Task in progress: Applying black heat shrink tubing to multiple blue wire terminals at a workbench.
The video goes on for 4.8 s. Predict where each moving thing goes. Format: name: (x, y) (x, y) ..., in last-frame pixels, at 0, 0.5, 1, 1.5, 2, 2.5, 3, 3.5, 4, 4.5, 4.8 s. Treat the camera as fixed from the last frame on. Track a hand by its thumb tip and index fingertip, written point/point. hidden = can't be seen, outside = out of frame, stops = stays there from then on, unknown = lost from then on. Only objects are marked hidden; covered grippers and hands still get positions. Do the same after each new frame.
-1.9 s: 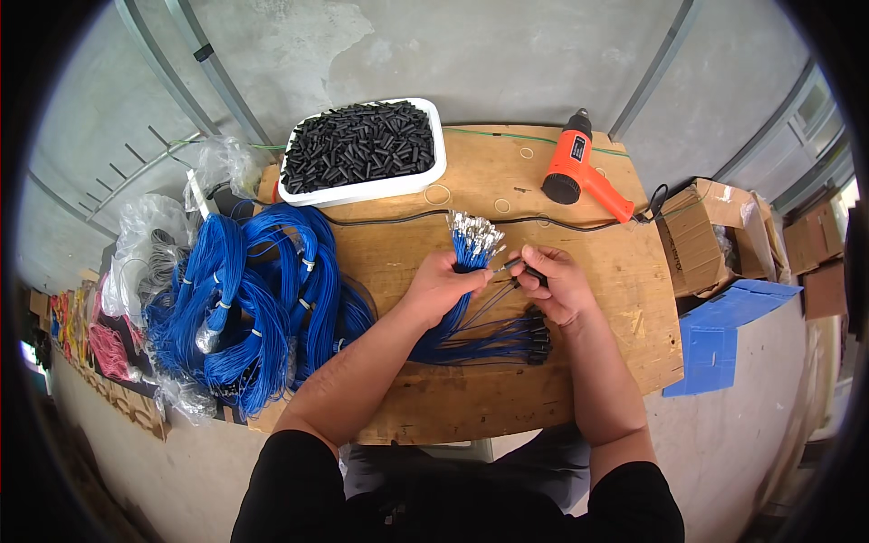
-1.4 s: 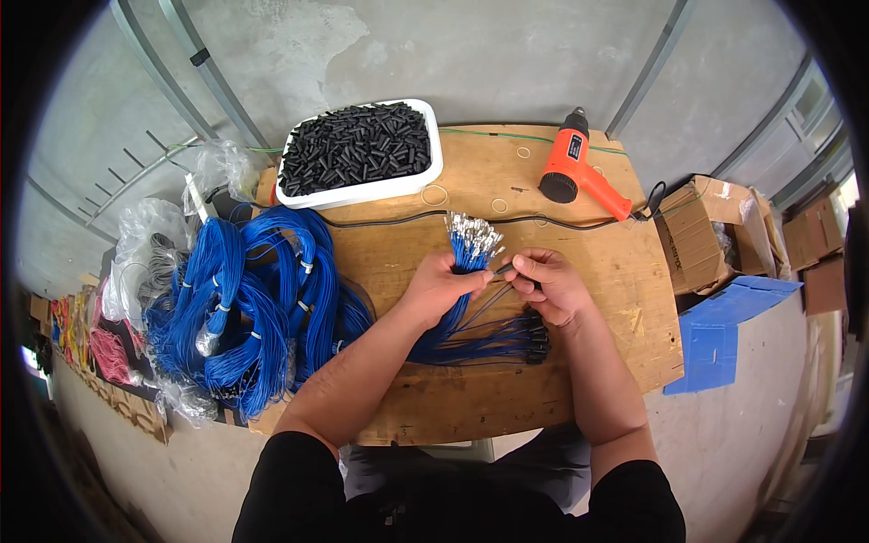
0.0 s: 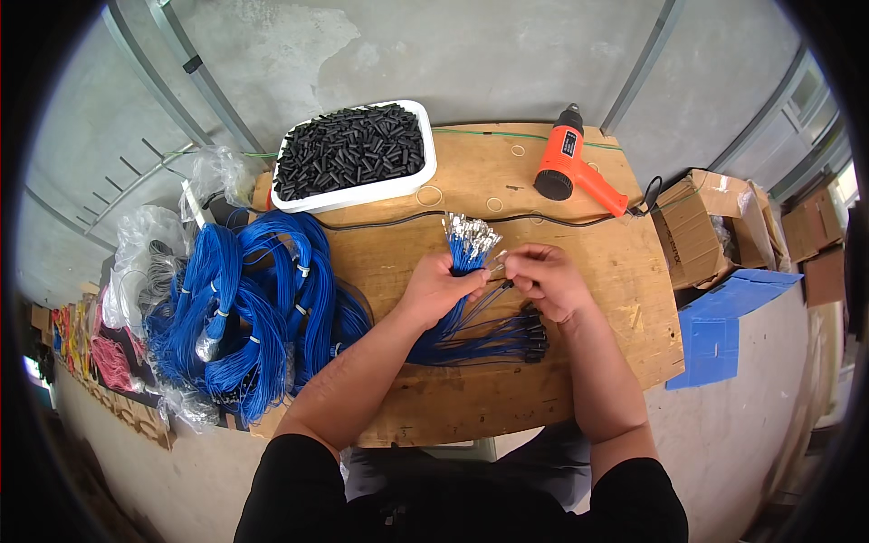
handful of black heat shrink tubes: hidden (543, 262) (530, 256) (533, 257) (535, 258) (534, 260) (532, 260) (535, 257) (531, 279) stops
black heat shrink tube: hidden (528, 244) (511, 255) (507, 258) (504, 259) (502, 264) (501, 266) (505, 262) (505, 263) (500, 268) (499, 270)
right hand: (518, 255)/(509, 254) (537, 243)/(528, 231) (515, 256)/(508, 245) (512, 259)/(507, 250) (509, 258)/(505, 250) (506, 260)/(503, 254) (505, 261)/(503, 257) (515, 253)/(508, 254) (518, 252)/(506, 257) (515, 257)/(505, 259) (515, 259)/(504, 260)

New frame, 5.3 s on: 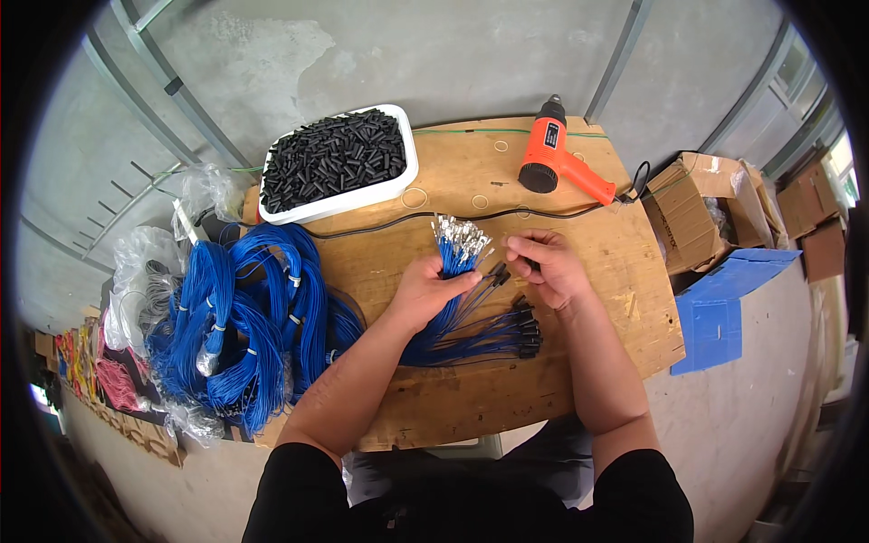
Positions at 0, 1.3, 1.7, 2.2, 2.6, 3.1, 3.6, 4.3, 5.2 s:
handful of black heat shrink tubes: (531, 263) (541, 249) (525, 262) (531, 258) (530, 259) (526, 267) (527, 266) (559, 238) (517, 249)
left hand: (477, 276)/(473, 277) (471, 269)/(467, 270) (468, 264)/(463, 265) stops
right hand: (511, 244)/(507, 245) (538, 225)/(524, 221) (519, 230)/(516, 240) (524, 242)/(514, 231) (520, 243)/(513, 233) (509, 244)/(500, 237) (514, 242)/(504, 235) (562, 213)/(549, 212) (497, 254)/(495, 245)

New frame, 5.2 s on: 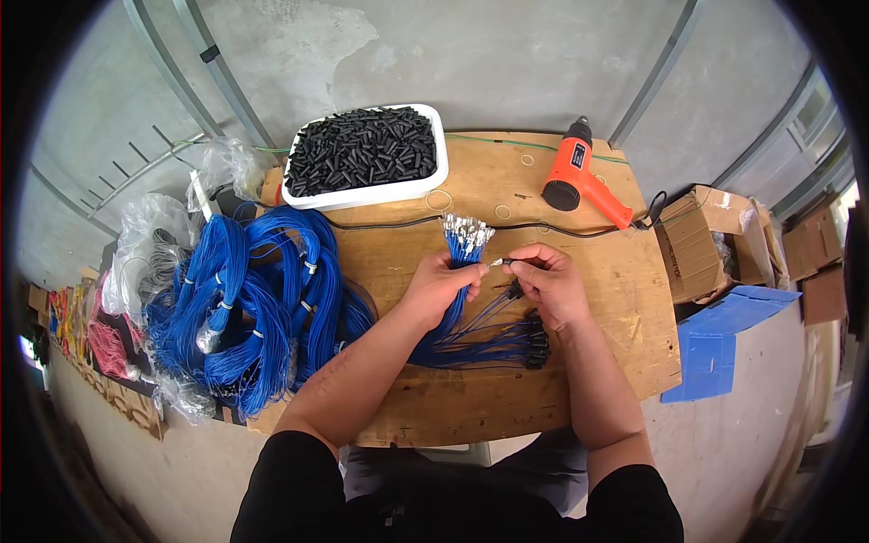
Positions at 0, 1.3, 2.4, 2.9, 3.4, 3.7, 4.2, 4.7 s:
handful of black heat shrink tubes: (536, 262) (538, 263) (538, 286) (544, 259) (541, 261) (536, 264) stops
left hand: (486, 268)/(480, 270) (488, 275)/(485, 271) (492, 277)/(490, 276) (493, 279)/(497, 274) (488, 274)/(492, 273) (490, 276)/(495, 279) (491, 273)/(492, 274) (489, 276)/(487, 274)

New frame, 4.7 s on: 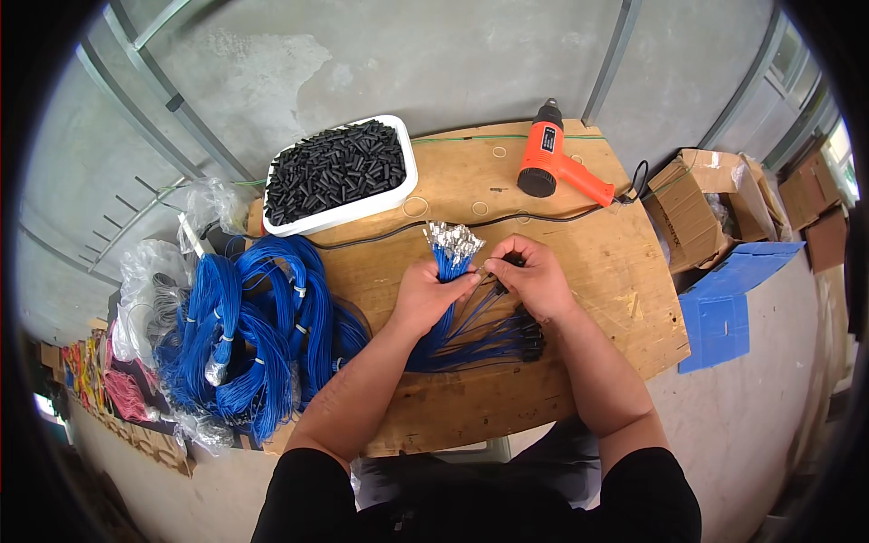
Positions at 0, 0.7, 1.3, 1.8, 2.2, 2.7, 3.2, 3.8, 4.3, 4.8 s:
handful of black heat shrink tubes: (515, 259) (520, 267) (531, 253) (546, 248) (536, 256) (523, 274) (522, 254) stops
black heat shrink tube: hidden hidden hidden hidden (524, 238) (498, 253) (492, 256) (489, 259) stops
right hand: (490, 264)/(494, 262) (510, 251)/(500, 242) (528, 231)/(521, 232) (545, 225)/(532, 224) (535, 232)/(524, 225) (505, 253)/(498, 245) (498, 260)/(496, 250) stops

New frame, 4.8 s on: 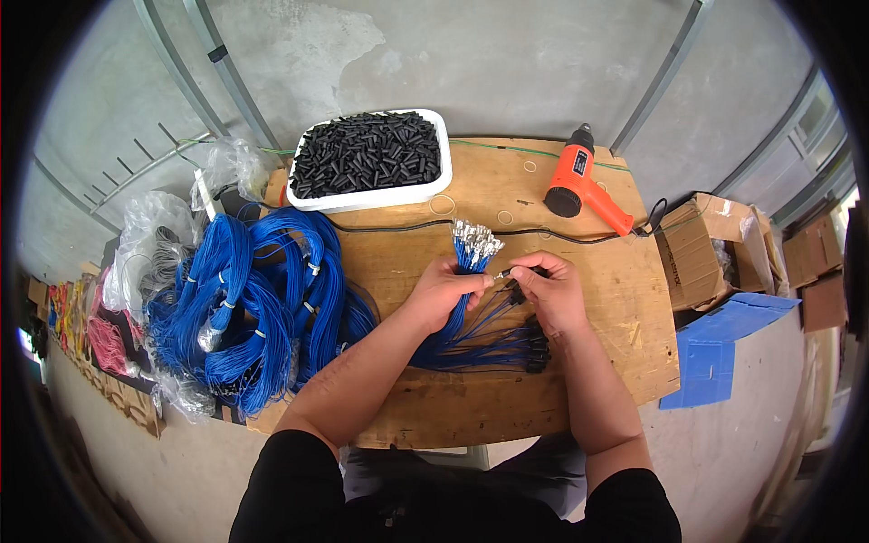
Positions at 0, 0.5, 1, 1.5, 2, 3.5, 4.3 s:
handful of black heat shrink tubes: (540, 271) (538, 283) (535, 286) (532, 287) (549, 274) (538, 281) (549, 280)
right hand: (516, 269)/(514, 263) (534, 255)/(522, 259) (527, 260)/(518, 263) (525, 261)/(515, 269) (541, 250)/(534, 252) (535, 254)/(526, 256) (543, 252)/(542, 246)

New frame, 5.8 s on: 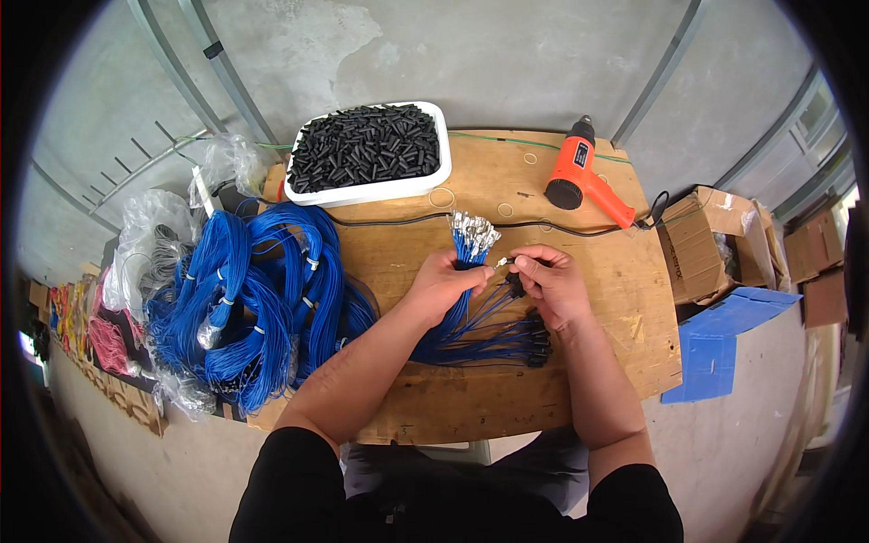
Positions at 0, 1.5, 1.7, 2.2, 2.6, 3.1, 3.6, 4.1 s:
bundle of blue wires with metal terminals: (470, 258) (477, 265) (477, 264) (474, 262) (475, 263) (477, 265) (484, 269) (477, 267)
handful of black heat shrink tubes: (543, 262) (545, 265) (545, 265) (544, 275) (541, 282) (550, 276) hidden hidden
right hand: (521, 258)/(515, 253) (521, 259)/(519, 259) (519, 260)/(519, 262) (536, 247)/(527, 254) (530, 252)/(520, 260) (535, 248)/(529, 252) (519, 256)/(511, 254) (517, 255)/(512, 257)

